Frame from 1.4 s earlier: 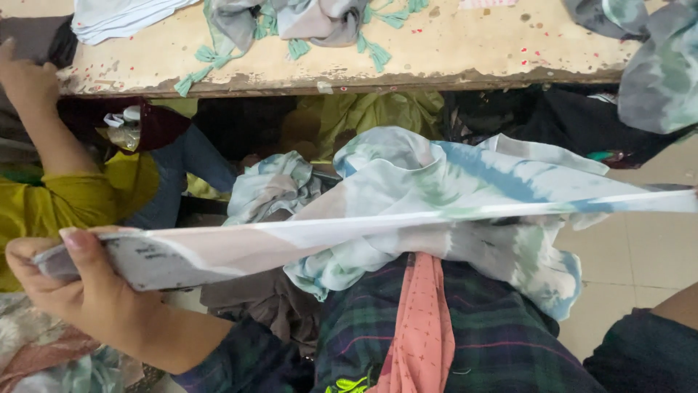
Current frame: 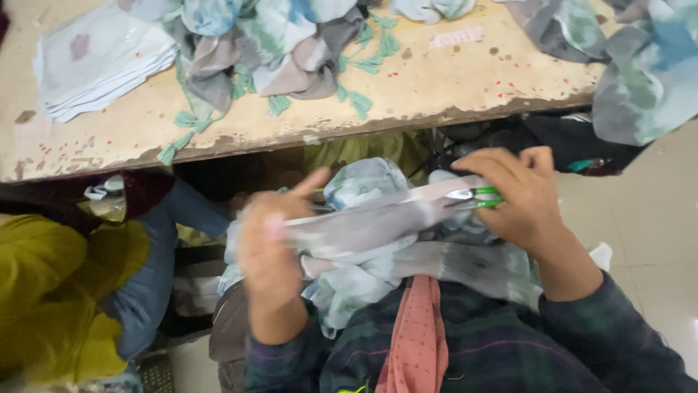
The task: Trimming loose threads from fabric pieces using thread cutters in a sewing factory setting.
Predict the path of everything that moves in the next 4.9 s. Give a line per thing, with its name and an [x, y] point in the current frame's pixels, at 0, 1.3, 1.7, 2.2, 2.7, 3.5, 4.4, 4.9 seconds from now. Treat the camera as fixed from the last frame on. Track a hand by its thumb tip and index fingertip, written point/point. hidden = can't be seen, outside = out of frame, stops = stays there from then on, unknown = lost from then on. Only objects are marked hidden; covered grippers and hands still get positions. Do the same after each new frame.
green-handled thread cutter: [477, 196] [426, 210] [451, 188] [466, 163] [458, 179] [460, 185] [456, 167] [451, 169]
grey, green and blue tie-dye scarf: [382, 235] [357, 226] [372, 211] [395, 180] [382, 169] [386, 168] [392, 167] [392, 167]
left hand: [274, 220]/[308, 220] [177, 243]/[126, 255] [256, 201]/[223, 189] [408, 187]/[378, 187] [408, 185]/[381, 186] [416, 190]/[388, 184] [419, 192]/[392, 183] [422, 192]/[396, 186]
right hand: [483, 195]/[459, 167] [413, 226]/[410, 226] [435, 204]/[426, 204] [443, 173]/[441, 183] [421, 179]/[415, 162] [440, 160]/[430, 172] [454, 168]/[442, 173] [447, 165]/[441, 171]

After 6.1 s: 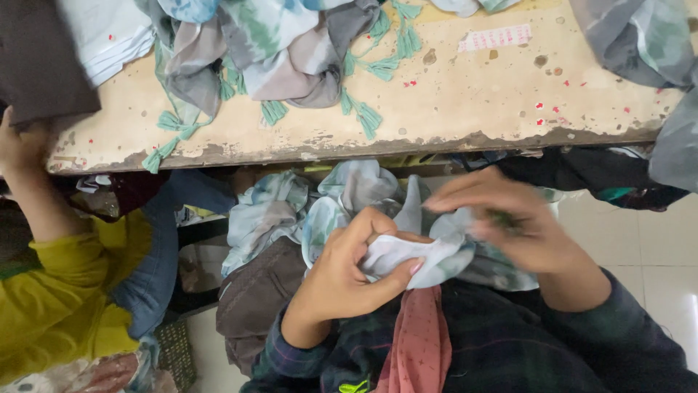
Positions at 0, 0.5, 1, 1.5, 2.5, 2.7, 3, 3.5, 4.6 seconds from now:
green-handled thread cutter: [503, 221] [477, 240] [488, 255] [474, 240] [468, 252] [468, 253] [516, 233] [462, 198] [579, 180]
grey, green and blue tie-dye scarf: [409, 231] [395, 238] [397, 234] [394, 234] [400, 233] [400, 233] [401, 232] [387, 243] [415, 236]
left hand: [416, 260]/[386, 249] [385, 265]/[365, 261] [409, 259]/[367, 245] [416, 261]/[377, 247] [422, 268]/[380, 253] [422, 266]/[380, 255] [418, 266]/[376, 254] [330, 269]/[296, 273] [384, 258]/[389, 234]
right hand: [480, 230]/[456, 220] [481, 212]/[454, 224] [444, 244]/[435, 225] [473, 253]/[460, 217] [470, 243]/[445, 252] [472, 242]/[443, 253] [501, 246]/[492, 221] [448, 203]/[443, 186] [547, 176]/[564, 211]

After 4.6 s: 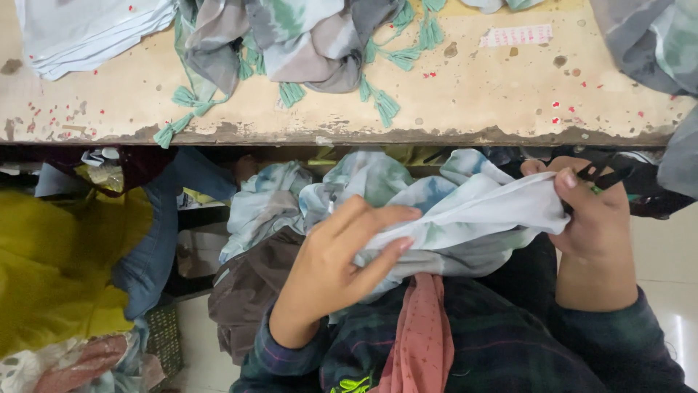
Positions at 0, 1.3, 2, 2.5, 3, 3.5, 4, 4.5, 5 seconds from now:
green-handled thread cutter: [594, 179] [468, 231] [451, 236] [499, 200] [502, 212] [483, 212] [455, 244] stops
grey, green and blue tie-dye scarf: [431, 224] [398, 204] [398, 204] [401, 202] [402, 216] [406, 202] [402, 199] [398, 200] [397, 202]
left hand: [403, 239]/[410, 216] [432, 245]/[435, 240] [434, 248]/[434, 247] [424, 252]/[426, 244] [386, 243]/[391, 231] [432, 255]/[440, 237] [438, 255]/[445, 250] [441, 258]/[446, 253] [441, 264]/[449, 253]
right hand: [563, 174]/[576, 209] [467, 234]/[461, 217] [456, 235]/[464, 220] [490, 221]/[461, 198] [465, 218]/[465, 217] [461, 222]/[451, 210] [464, 244]/[467, 225] [460, 244]/[473, 227] [460, 243]/[471, 233]

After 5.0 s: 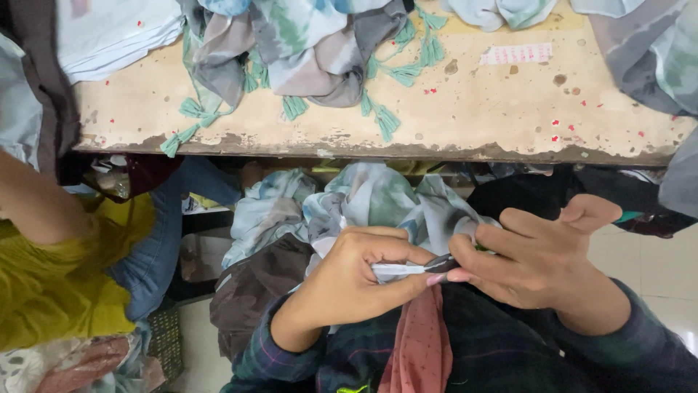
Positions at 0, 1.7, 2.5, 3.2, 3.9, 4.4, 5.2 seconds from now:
green-handled thread cutter: [449, 261] hidden [552, 211] [594, 221] [588, 253] [658, 216] [444, 250]
grey, green and blue tie-dye scarf: [395, 213] [449, 238] [426, 231] [423, 232] [445, 232] [407, 235] [378, 232]
left hand: [437, 276]/[445, 266] [342, 208]/[348, 198] [345, 221]/[347, 229] [326, 225]/[336, 224] [393, 211]/[406, 222] [197, 221]/[194, 226] [348, 231]/[355, 221]
right hand: [457, 255]/[468, 245] [570, 242]/[571, 208] [527, 202]/[519, 201] [567, 217]/[557, 218] [553, 260]/[539, 254] [620, 220]/[629, 195] [418, 259]/[406, 252]

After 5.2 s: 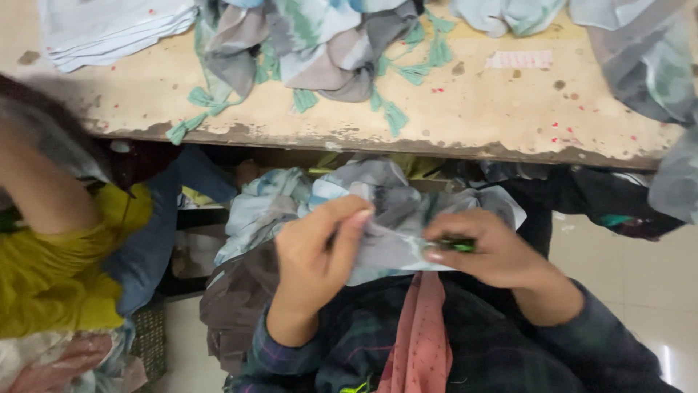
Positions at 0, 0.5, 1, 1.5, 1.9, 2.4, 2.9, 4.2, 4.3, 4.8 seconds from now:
green-handled thread cutter: [455, 245] [620, 242] [597, 240] [530, 233] [539, 223] [533, 221] [513, 216] [498, 202] [515, 192] [541, 197]
grey, green and blue tie-dye scarf: [393, 224] [385, 225] [377, 222] [393, 202] [406, 217] [399, 220] [377, 201] [376, 197] [367, 203] [363, 202]
left hand: [366, 220]/[373, 210] [150, 219]/[163, 224] [188, 184]/[187, 183] [448, 222]/[467, 225] [354, 228]/[327, 238] [338, 220]/[333, 202] [460, 226]/[455, 197] [460, 228]/[467, 177] [449, 260]/[453, 183] [330, 204]/[315, 191]
right hand: [428, 252]/[416, 246] [580, 247]/[575, 250] [566, 246]/[558, 240] [502, 240]/[490, 233] [518, 235]/[504, 219] [503, 224]/[495, 223] [484, 226]/[471, 208] [493, 202]/[484, 214] [517, 192]/[499, 202] [543, 198]/[527, 203]

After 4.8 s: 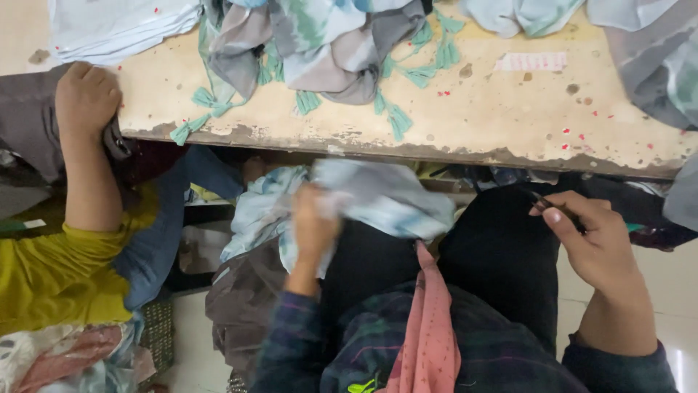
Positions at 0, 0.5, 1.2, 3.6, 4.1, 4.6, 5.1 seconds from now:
green-handled thread cutter: [548, 206] [535, 202] outside hidden [481, 314] [642, 340] [594, 292]
grey, green and blue tie-dye scarf: [365, 205] [216, 207] [273, 238] stops
grey, green and blue tie-dye scarf: hidden hidden hidden [526, 277] [418, 335] [430, 339] [447, 307]
left hand: [332, 207]/[317, 194] [259, 238]/[242, 222] [409, 195]/[389, 169] [398, 295]/[419, 280] outside/[387, 389] [297, 333]/[292, 334] [481, 330]/[483, 328]
right hand: [549, 208]/[533, 211] [527, 205]/[516, 198] outside outside [472, 320]/[466, 295] [609, 327]/[593, 331] [564, 277]/[557, 274]

